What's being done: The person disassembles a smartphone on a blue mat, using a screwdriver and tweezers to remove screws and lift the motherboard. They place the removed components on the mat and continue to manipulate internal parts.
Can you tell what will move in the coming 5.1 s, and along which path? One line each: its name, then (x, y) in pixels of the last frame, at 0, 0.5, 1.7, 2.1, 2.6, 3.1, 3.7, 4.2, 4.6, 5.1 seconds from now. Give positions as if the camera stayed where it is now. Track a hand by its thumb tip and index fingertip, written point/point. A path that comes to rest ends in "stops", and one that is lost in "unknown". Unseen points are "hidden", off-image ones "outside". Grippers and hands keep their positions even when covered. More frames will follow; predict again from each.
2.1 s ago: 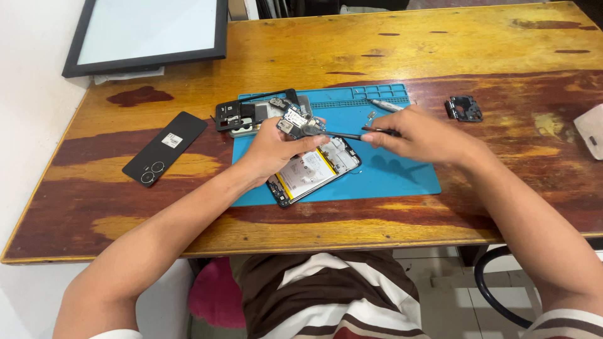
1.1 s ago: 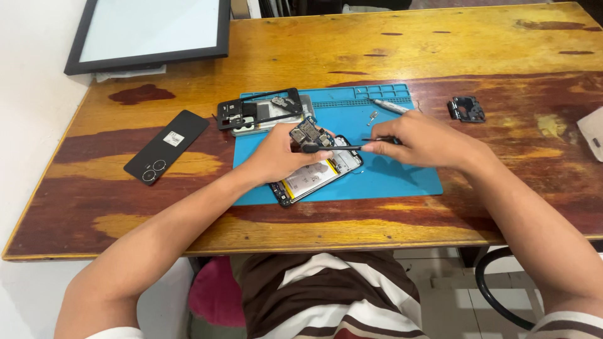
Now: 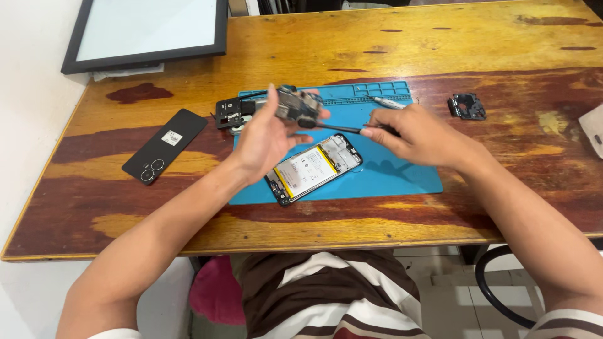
smartphone motherboard: (296, 105) (298, 110) (305, 125) (312, 135) (299, 116) (286, 106) (306, 121) (309, 125) (313, 137) (308, 133)
black cleaning brush: (345, 129) (345, 125) (342, 126) (340, 130) (343, 124) (348, 116) (345, 138) (345, 134) (344, 128) (353, 119)
black pry tool with metal tip: (382, 126) (385, 126) (386, 131) (383, 135) (383, 130) (387, 124) (387, 134) (386, 128) (386, 124) (402, 115)
left hand: (274, 88)/(319, 98) (273, 92)/(318, 84) (276, 98)/(328, 93) (283, 104)/(334, 99) (269, 97)/(323, 87) (249, 84)/(305, 71) (317, 152)/(312, 84) (321, 154)/(312, 86) (322, 164)/(315, 83) (317, 158)/(310, 81)
right hand: (365, 135)/(375, 135) (367, 132)/(374, 132) (363, 136)/(373, 139) (362, 140)/(372, 145) (362, 135)/(373, 141) (365, 127)/(374, 130) (366, 140)/(385, 150) (366, 135)/(385, 140) (364, 131)/(380, 135) (377, 120)/(393, 134)

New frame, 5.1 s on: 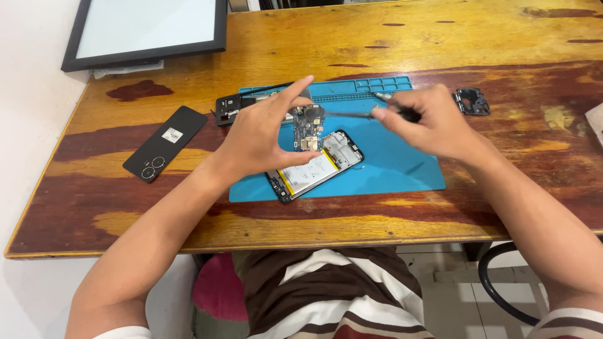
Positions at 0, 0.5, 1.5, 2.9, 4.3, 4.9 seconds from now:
black cleaning brush: (354, 115) (360, 110) (358, 112) (353, 115) (366, 99) (354, 112)
black pry tool with metal tip: (403, 110) (414, 105) (408, 105) (400, 110) (419, 95) (409, 105)
left hand: (318, 155)/(310, 76) (317, 153)/(308, 79) (322, 160)/(313, 84) (318, 153)/(319, 82) (320, 154)/(313, 81) (320, 156)/(315, 98)
right hand: (378, 115)/(395, 130) (386, 109)/(402, 118) (381, 111)/(398, 123) (375, 115)/(388, 123) (390, 99)/(410, 118) (379, 112)/(396, 120)

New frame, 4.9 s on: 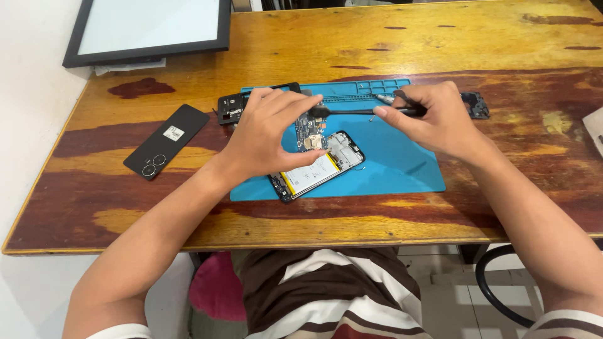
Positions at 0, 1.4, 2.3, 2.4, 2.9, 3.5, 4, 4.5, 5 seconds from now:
smartphone motherboard: (310, 130) (316, 135) (317, 139) (316, 138) (315, 136) (312, 134) stops
black cleaning brush: (357, 112) (352, 145) (350, 135) (350, 137) (353, 133) (357, 148) stops
black pry tool with metal tip: (412, 106) (395, 130) (391, 126) (391, 129) (397, 121) (398, 131) stops
left hand: (323, 155)/(319, 97) (323, 164)/(327, 95) (324, 167)/(334, 104) (322, 166)/(331, 103) (319, 165)/(331, 101) (320, 163)/(327, 98) stops
right hand: (382, 112)/(398, 121) (372, 147)/(401, 147) (368, 134)/(392, 151) (366, 139)/(399, 153) (371, 133)/(401, 147) (375, 147)/(399, 156) (375, 145)/(404, 158) (374, 140)/(412, 155) (374, 144)/(407, 158)

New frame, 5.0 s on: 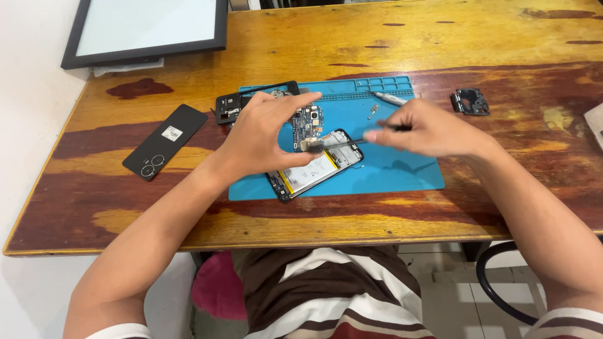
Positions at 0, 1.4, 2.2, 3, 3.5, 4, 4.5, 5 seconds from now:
smartphone motherboard: (307, 129) (310, 149) (311, 153) (312, 153) (317, 143) (323, 150) (329, 150) (317, 139)
black cleaning brush: (351, 142) (385, 137) (376, 144) (368, 142) (363, 134) (372, 137) (372, 137) (368, 126)
left hand: (318, 157)/(321, 97) (315, 171)/(319, 126) (315, 175)/(321, 132) (318, 178)/(323, 130) (328, 169)/(326, 115) (332, 181)/(333, 114) (334, 186)/(332, 111) (331, 164)/(322, 99)
right hand: (372, 142)/(405, 156) (392, 134)/(420, 146) (387, 144)/(413, 148) (379, 142)/(398, 147) (371, 135)/(383, 133) (367, 170)/(356, 109) (354, 181)/(338, 132) (383, 133)/(379, 125)

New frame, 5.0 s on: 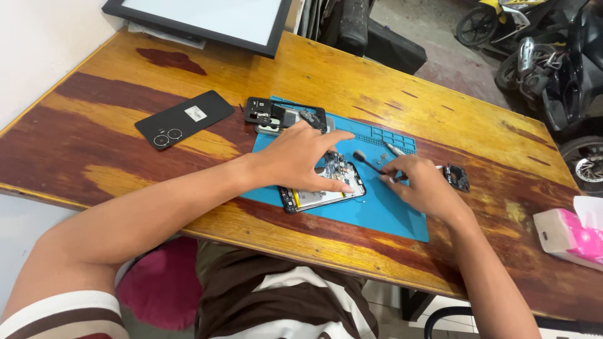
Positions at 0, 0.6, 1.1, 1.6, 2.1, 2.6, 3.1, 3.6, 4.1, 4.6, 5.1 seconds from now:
smartphone motherboard: (335, 168) (347, 185) (365, 174) (358, 188) (357, 196) (369, 185) (359, 193) (354, 197) stops
black cleaning brush: (379, 170) (388, 173) (402, 178) stops
left hand: (343, 193)/(351, 135) (356, 218)/(362, 159) (339, 213)/(348, 141) (325, 215)/(358, 166) (326, 216)/(347, 190) (332, 219)/(346, 206) (331, 221)/(350, 215) (332, 220)/(346, 204) (337, 219)/(357, 174) (334, 220)/(354, 180) (332, 218)/(358, 177)
right hand: (386, 181)/(384, 173) (355, 213)/(353, 170) (366, 197)/(368, 160) (366, 203)/(361, 172) (364, 218)/(359, 186) (378, 206)/(375, 176) (367, 214)/(364, 183) (365, 220)/(360, 190) (368, 219)/(361, 188) (365, 222)/(360, 186) (365, 220)/(361, 178)

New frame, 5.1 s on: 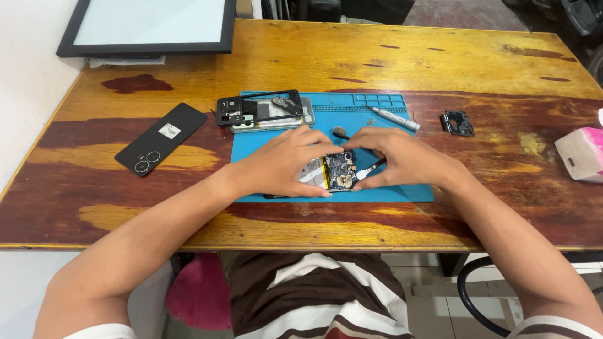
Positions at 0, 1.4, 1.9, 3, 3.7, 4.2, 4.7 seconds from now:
left hand: (323, 198)/(341, 150) (324, 199)/(330, 179) (323, 200)/(331, 171) (325, 200)/(323, 166) (323, 199)/(332, 172) (324, 221)/(340, 176) (327, 220)/(340, 179)
right hand: (358, 192)/(346, 149) (358, 195)/(344, 153) (359, 195)/(348, 155) (356, 196)/(343, 155) (358, 198)/(342, 156) (364, 196)/(352, 168) (364, 200)/(353, 167)

